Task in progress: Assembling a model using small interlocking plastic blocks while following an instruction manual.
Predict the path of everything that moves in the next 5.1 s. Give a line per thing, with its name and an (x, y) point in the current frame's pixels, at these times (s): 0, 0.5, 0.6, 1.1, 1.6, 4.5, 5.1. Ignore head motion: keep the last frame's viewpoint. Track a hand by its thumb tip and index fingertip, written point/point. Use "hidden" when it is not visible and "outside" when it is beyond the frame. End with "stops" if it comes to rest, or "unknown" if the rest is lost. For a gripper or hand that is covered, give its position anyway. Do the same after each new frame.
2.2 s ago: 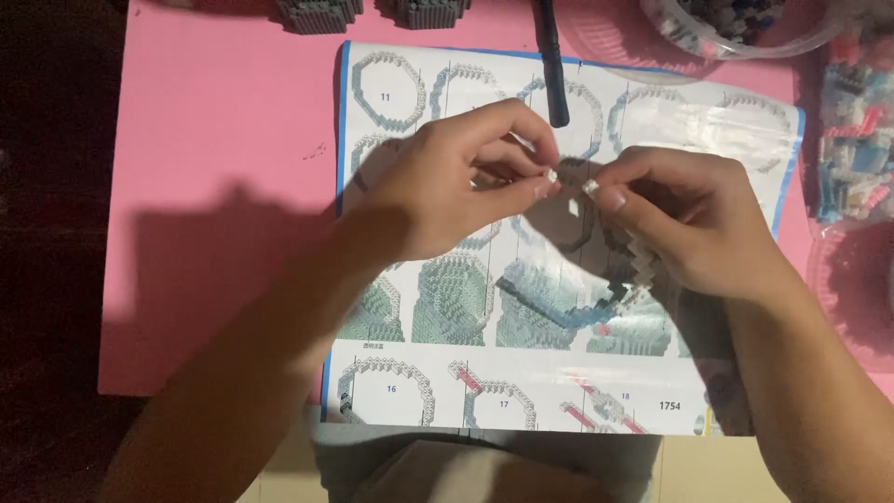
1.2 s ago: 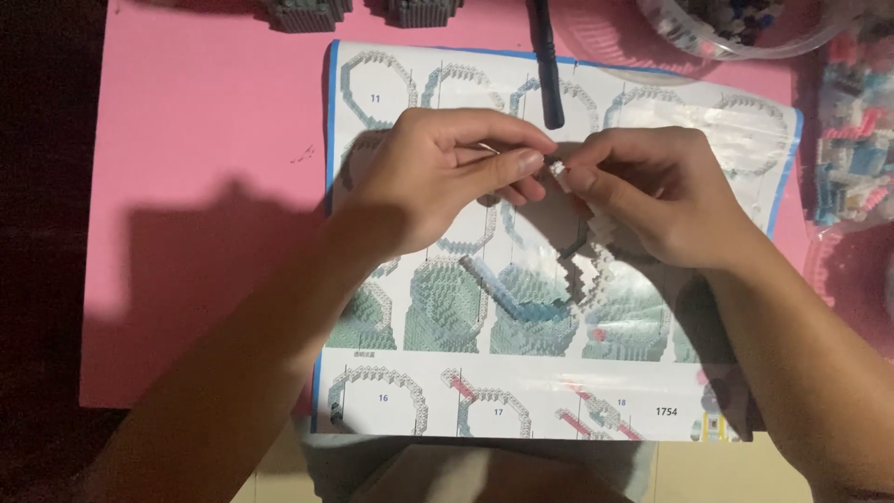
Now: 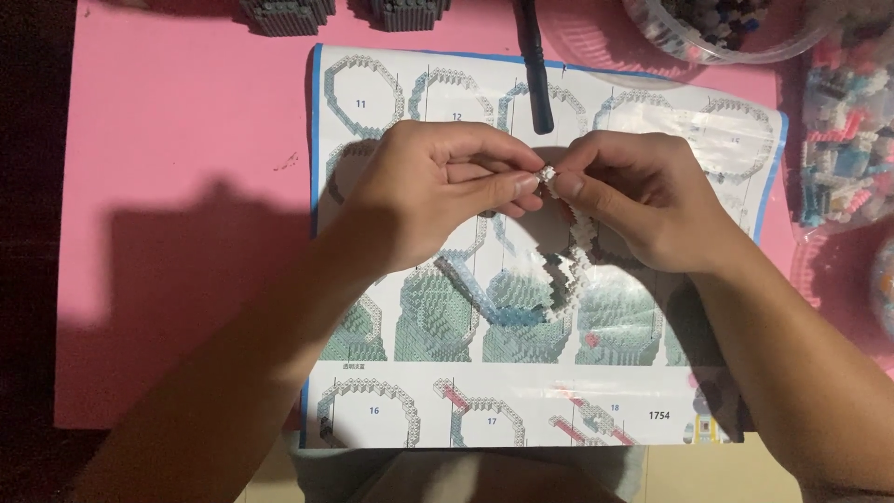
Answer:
curved white and blue block assembly: (578, 274) (578, 274) (579, 274) (579, 274) (577, 274) (587, 281) (582, 308)
left hand: (529, 185)/(539, 168) (528, 185)/(540, 167) (529, 185)/(540, 167) (528, 186)/(540, 169) (526, 185)/(538, 164) (531, 183)/(518, 187) (523, 158)/(532, 135)
right hand: (560, 181)/(553, 196) (558, 182)/(551, 200) (558, 180)/(553, 201) (559, 180)/(554, 200) (554, 181)/(555, 201) (727, 244)/(721, 222) (530, 180)/(549, 151)

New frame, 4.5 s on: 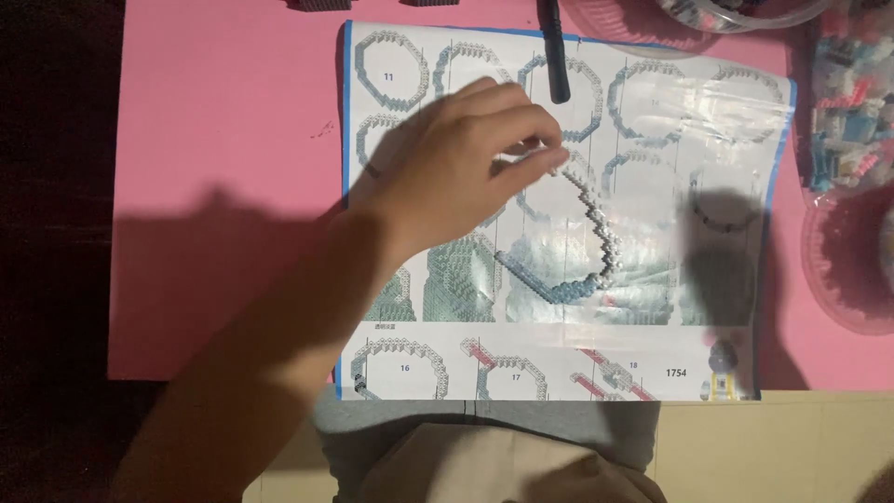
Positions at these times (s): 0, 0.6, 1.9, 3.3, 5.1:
curved white and blue block assembly: (610, 246) (607, 269) (589, 226) (597, 212) (550, 165)
left hand: (557, 154)/(543, 159) (550, 129)/(559, 106) (559, 131)/(570, 113) (559, 143)/(568, 121) (503, 76)/(513, 66)
right hand: (747, 204)/(742, 182) (556, 151)/(574, 123) (575, 146)/(573, 150) (575, 146)/(575, 165) unknown

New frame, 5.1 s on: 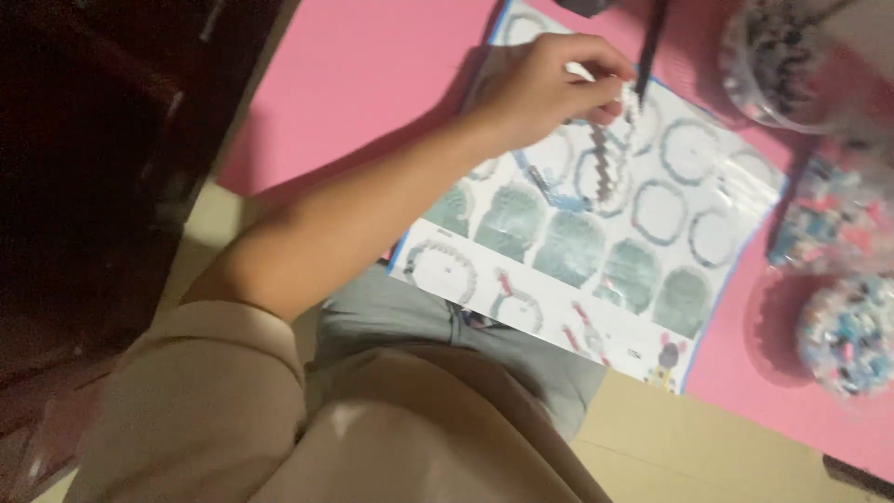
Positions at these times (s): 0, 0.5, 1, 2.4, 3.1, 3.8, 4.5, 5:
curved white and blue block assembly: (624, 161) (656, 173) (672, 199) (670, 186) (676, 187) (685, 190) (641, 206) (663, 227)
left hand: (623, 82)/(631, 78) (631, 90)/(633, 97) (632, 122)/(634, 110) (630, 117)/(627, 101) (630, 113)/(626, 100) (656, 133)/(667, 133) (630, 98)/(645, 81) (627, 97)/(642, 95)

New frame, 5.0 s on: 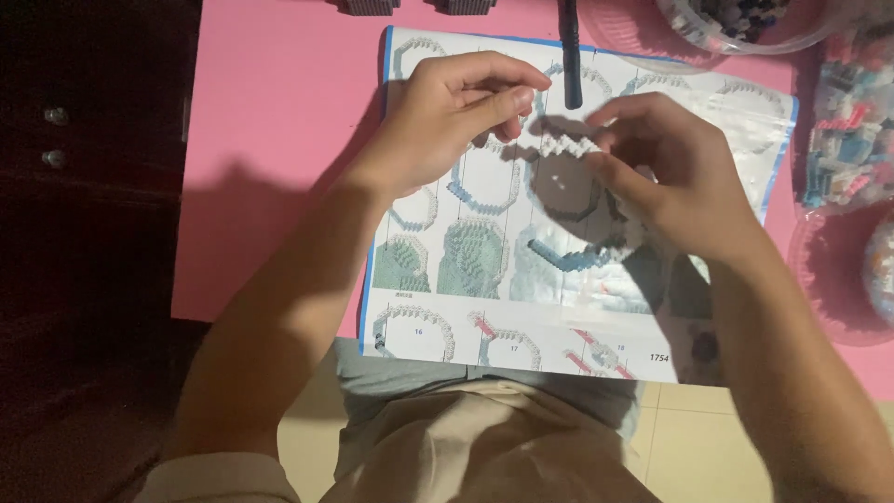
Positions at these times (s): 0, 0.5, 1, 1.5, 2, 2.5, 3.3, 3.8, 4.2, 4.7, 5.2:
curved white and blue block assembly: (624, 224) (617, 189) (630, 176) (637, 178) (637, 163) (636, 164) (635, 163) (636, 162) (634, 165) (629, 161) (627, 159)
small white block: hidden (539, 83) (535, 88) (578, 73) (575, 86) (576, 90) (575, 90) (574, 90) (574, 93) hidden hidden
left hand: (529, 99)/(548, 88) (536, 98)/(540, 84) (531, 102)/(529, 89) (567, 85)/(587, 62) (565, 101)/(581, 71) (565, 107)/(582, 75) (565, 107)/(581, 82) (568, 106)/(584, 81) (569, 108)/(585, 81) (571, 105)/(564, 79) (567, 97)/(549, 68)
right hand: (590, 159)/(591, 126) (572, 123)/(561, 126) (583, 111)/(582, 121) (595, 93)/(596, 108) (594, 100)/(594, 105) (590, 103)/(596, 109) (587, 100)/(591, 108) (588, 99)/(593, 109) (587, 103)/(594, 109) (597, 99)/(590, 115) (610, 82)/(610, 123)

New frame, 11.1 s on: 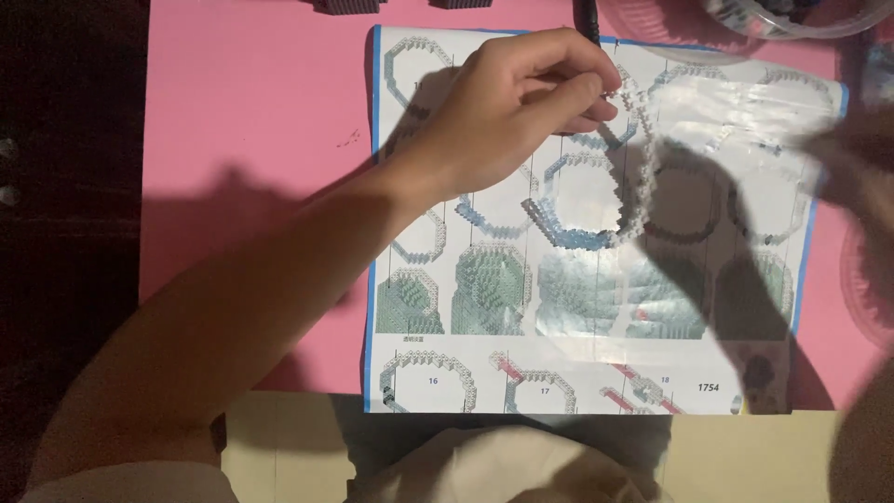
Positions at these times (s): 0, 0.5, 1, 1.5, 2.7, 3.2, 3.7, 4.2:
curved white and blue block assembly: (648, 175) (653, 171) (649, 160) (658, 155) (680, 151) stops
small white studded block piece: hidden (618, 59) (608, 53) (581, 30) (608, 58) (615, 58) stops
left hand: (599, 83)/(615, 93) (602, 54)/(622, 83) (599, 47)/(608, 67) (583, 45)/(575, 32) (600, 70)/(616, 33) (606, 79)/(615, 47) (605, 75)/(611, 51) (608, 67)/(614, 44)
right hand: (765, 138)/(769, 132) (600, 63)/(625, 52) (599, 88)/(607, 49) (616, 80)/(607, 59) (628, 67)/(632, 75) (626, 68)/(629, 71) stops

